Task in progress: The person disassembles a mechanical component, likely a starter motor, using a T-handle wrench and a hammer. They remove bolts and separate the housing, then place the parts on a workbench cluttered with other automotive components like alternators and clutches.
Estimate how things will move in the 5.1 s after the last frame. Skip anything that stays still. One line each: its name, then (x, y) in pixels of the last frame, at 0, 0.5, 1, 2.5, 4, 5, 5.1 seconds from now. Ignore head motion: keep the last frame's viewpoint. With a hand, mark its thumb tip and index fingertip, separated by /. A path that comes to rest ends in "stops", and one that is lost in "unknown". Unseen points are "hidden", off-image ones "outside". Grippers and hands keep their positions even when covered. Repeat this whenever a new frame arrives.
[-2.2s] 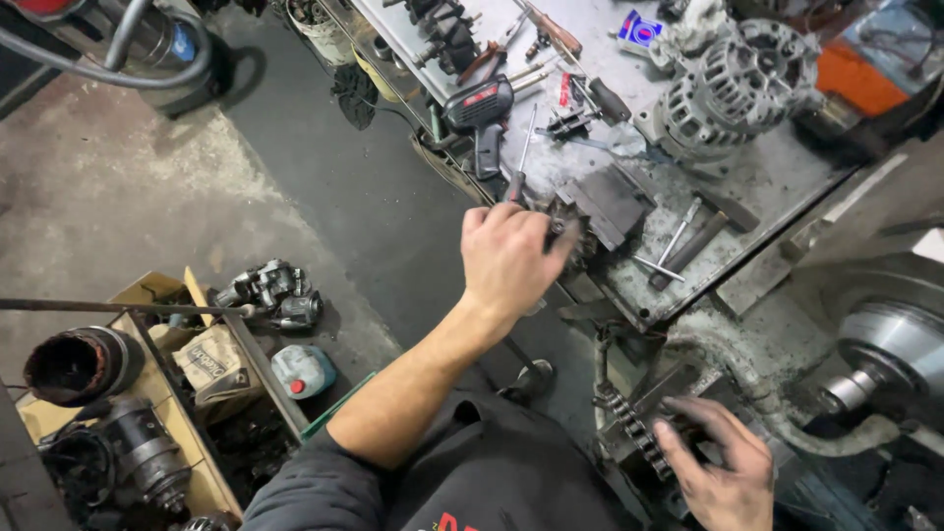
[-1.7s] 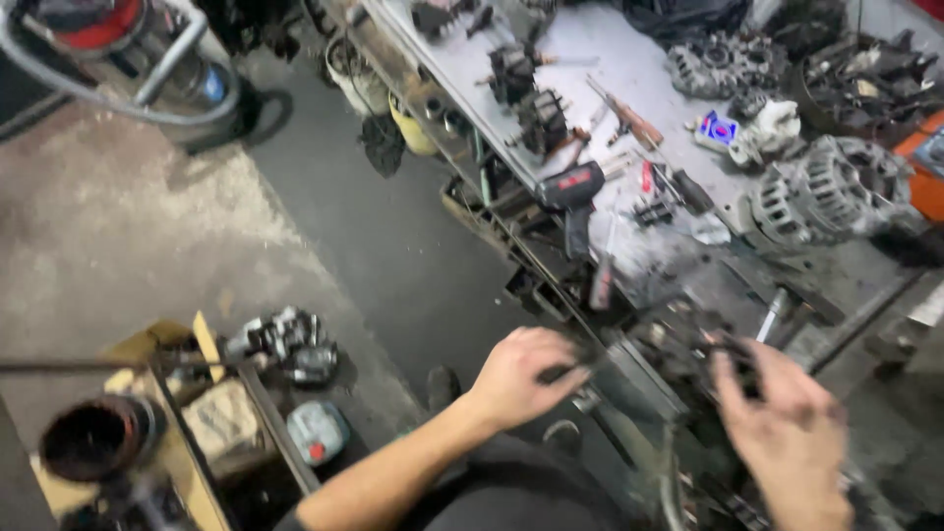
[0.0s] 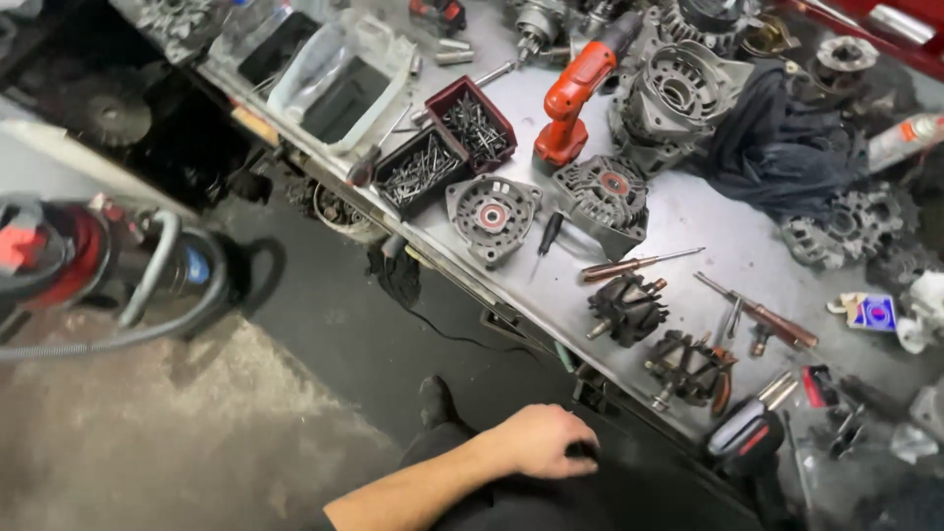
large screwdriver with dark handle: (860, 392) (860, 392) (860, 392) outside outside outside outside
left hand: (590, 472)/(589, 454) (542, 347)/(542, 332) (723, 361)/(718, 344) outside outside outside outside

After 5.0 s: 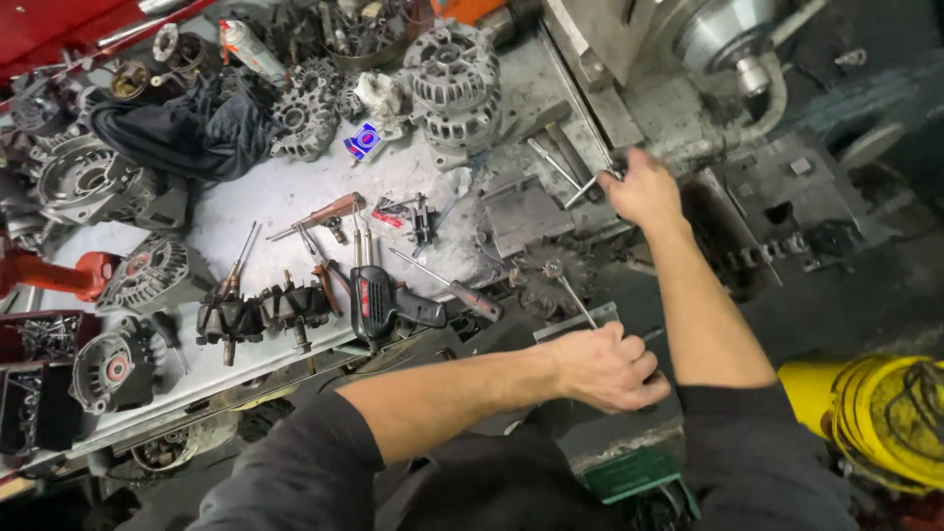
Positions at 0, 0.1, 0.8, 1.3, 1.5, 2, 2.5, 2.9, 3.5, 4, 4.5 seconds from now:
steel-headed hammer: (565, 145) (565, 145) (555, 84) (909, 270) (754, 425) (666, 479) (644, 470) (671, 497) (692, 517) (689, 454) (640, 450)
large screwdriver with dark handle: (600, 333) (604, 330) (596, 314) (588, 307) (586, 298) (596, 293) (590, 304) (579, 299) (577, 300) (584, 269) (571, 293)
left hand: (630, 399)/(647, 378) (635, 389)/(646, 373) (626, 372)/(617, 359) (626, 356)/(626, 345) (623, 340)/(622, 333) (628, 338)/(627, 331) (624, 342)/(626, 335) (620, 341)/(621, 336) (620, 335)/(618, 327) (618, 322)/(618, 317) (613, 325)/(613, 320)
right hand: (602, 171)/(631, 159) (591, 163)/(613, 147) (545, 124)/(569, 107) (726, 237)/(728, 228) (710, 400)/(674, 389) (624, 410)/(598, 409) (615, 414)/(588, 409) (620, 418)/(604, 411) (638, 426)/(612, 428) (625, 388)/(604, 395) (608, 400)/(581, 408)

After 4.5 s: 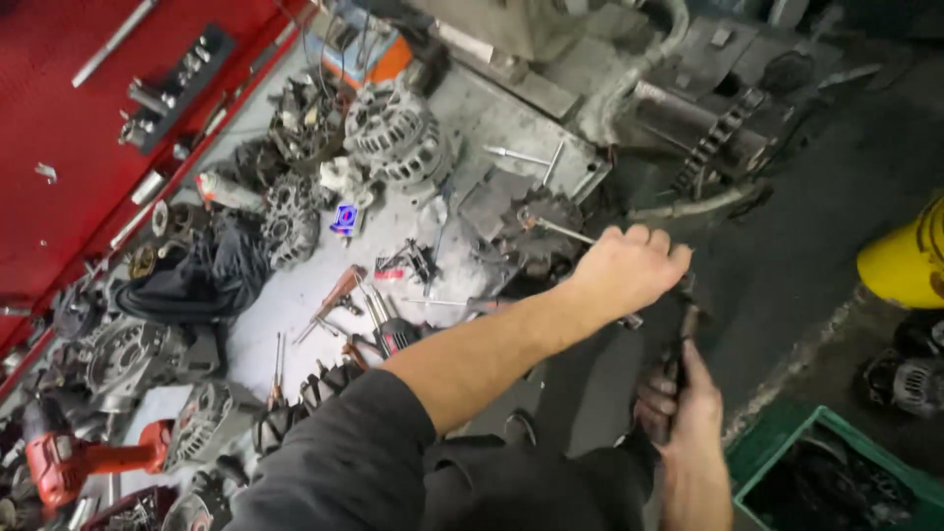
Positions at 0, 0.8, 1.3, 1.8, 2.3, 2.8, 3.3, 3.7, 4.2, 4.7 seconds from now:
steel-headed hammer: (684, 333) (748, 362) (699, 324) (786, 349) (742, 318) (710, 331) (752, 327) (793, 340) (765, 231) (567, 94)
large screwdriver with dark handle: (605, 246) (606, 240) (609, 244) (607, 232) (595, 233) (606, 247) (618, 250) (475, 221) (471, 195) (452, 182)
left hand: (662, 258)/(660, 253) (658, 255)/(647, 240) (666, 253)/(654, 240) (668, 256)/(656, 245) (666, 248)/(654, 238) (668, 245)/(658, 230) (696, 289)/(693, 279) (499, 233)/(483, 206) (492, 185)/(470, 180) (461, 180)/(437, 176)
right hand: (714, 344)/(688, 364) (757, 355)/(730, 362) (711, 326)/(697, 345) (738, 332)/(725, 352) (736, 324)/(729, 333) (724, 332)/(718, 335) (744, 318)/(736, 321) (778, 336)/(782, 351) (734, 255)/(752, 261) (580, 114)/(597, 89)

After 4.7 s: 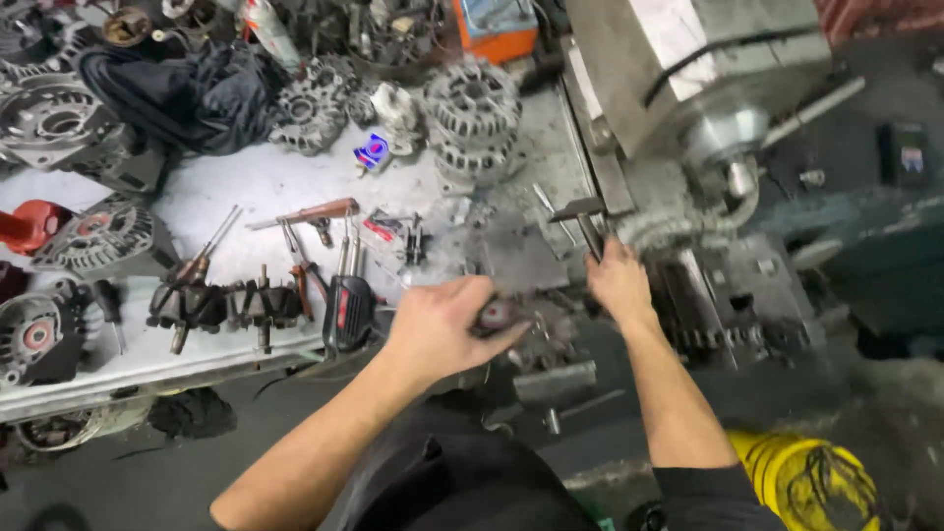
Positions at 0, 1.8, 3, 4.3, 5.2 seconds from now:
large screwdriver with dark handle: (497, 316) (426, 258) stops
alternator rotor with fan blades: (264, 305) (255, 412) (131, 454) (58, 423) outside
left hand: (508, 322)/(488, 300) (278, 386)/(268, 410) (158, 483)/(157, 433) (91, 437)/(136, 391) outside/(53, 453)
right hand: (588, 259)/(611, 247) (445, 519)/(448, 505) (287, 416)/(281, 417) (214, 427)/(237, 422) (171, 530)/(175, 487)

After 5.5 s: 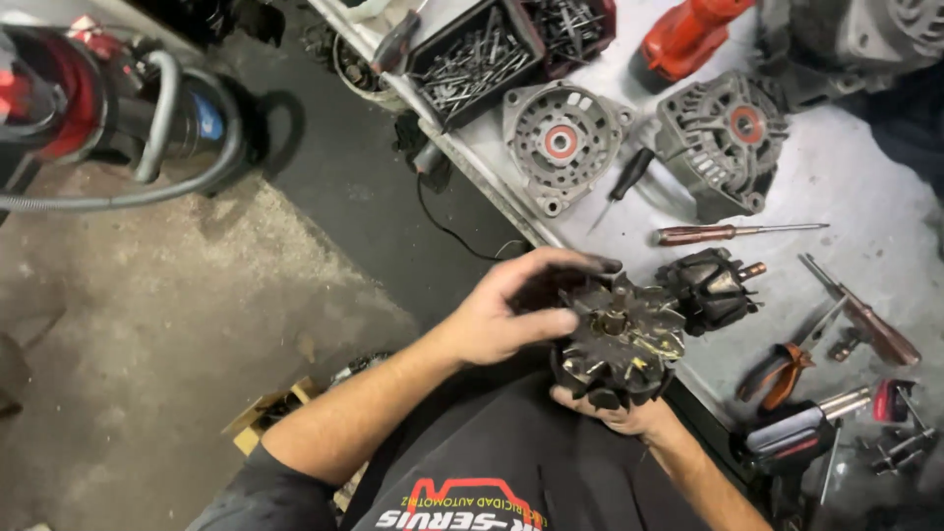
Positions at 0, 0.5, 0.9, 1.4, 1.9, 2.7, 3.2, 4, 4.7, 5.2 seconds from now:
alternator rotor with fan blades: (617, 339) (622, 358) (645, 354) (779, 409) (792, 409) (669, 318) (669, 317) (656, 322) outside (896, 190)
alternator end cover with red-sealed bearing: (561, 142) (561, 142) (561, 142) (582, 154) (626, 157) (623, 144) stops
left hand: (568, 318)/(588, 272) (589, 324)/(601, 297) (576, 259)/(581, 240) (589, 205)/(549, 182) (627, 219)/(571, 189) (662, 304)/(681, 272) (662, 315)/(670, 263) (671, 326)/(675, 271) outside outside/(915, 152)
right hand: (561, 392)/(566, 363) (573, 408)/(573, 381) (595, 406)/(602, 370) (704, 419)/(723, 429) (717, 417)/(737, 420) (692, 381)/(697, 386) (714, 369)/(676, 371) (688, 364)/(648, 368) (887, 319)/(924, 310) (800, 385)/(795, 374)

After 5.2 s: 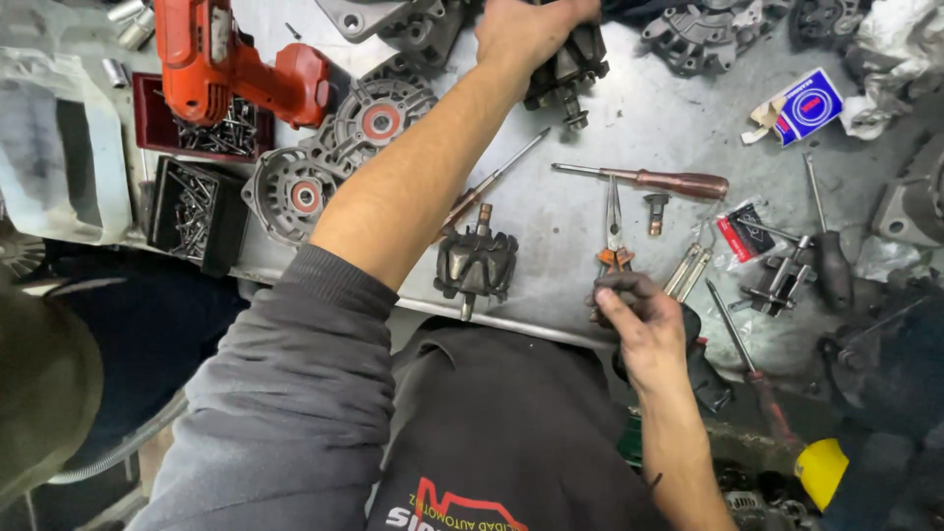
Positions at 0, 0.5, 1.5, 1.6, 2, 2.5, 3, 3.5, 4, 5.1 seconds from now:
large screwdriver with dark handle: (830, 254) (830, 254) (830, 254) (830, 254) (830, 254) (830, 254) (885, 244) (378, 358) (304, 374) hidden
alternator rotor with fan blades: (561, 62) (582, 62) (583, 48) stops
small black screwdriver: (390, 215) (390, 215) (390, 215) (390, 215) (390, 215) (390, 215) (390, 215) (390, 215) (390, 215) (351, 246)
left hand: (597, 11)/(553, 17) (611, 7)/(581, 8) (472, 287)/(456, 267) (464, 283)/(451, 265) (442, 267)/(434, 260) (441, 263)/(436, 264) (439, 276)/(434, 275) (439, 324)/(435, 317) (428, 321)/(437, 310) (335, 283)/(341, 278)
right hand: (603, 295)/(603, 283) (512, 278)/(518, 264) (565, 260)/(654, 222) (626, 290)/(701, 243) (874, 369)/outside (769, 379)/(804, 372) (868, 261)/(925, 261) (429, 327)/(407, 319) (363, 366)/(349, 360) (451, 317)/(444, 309)

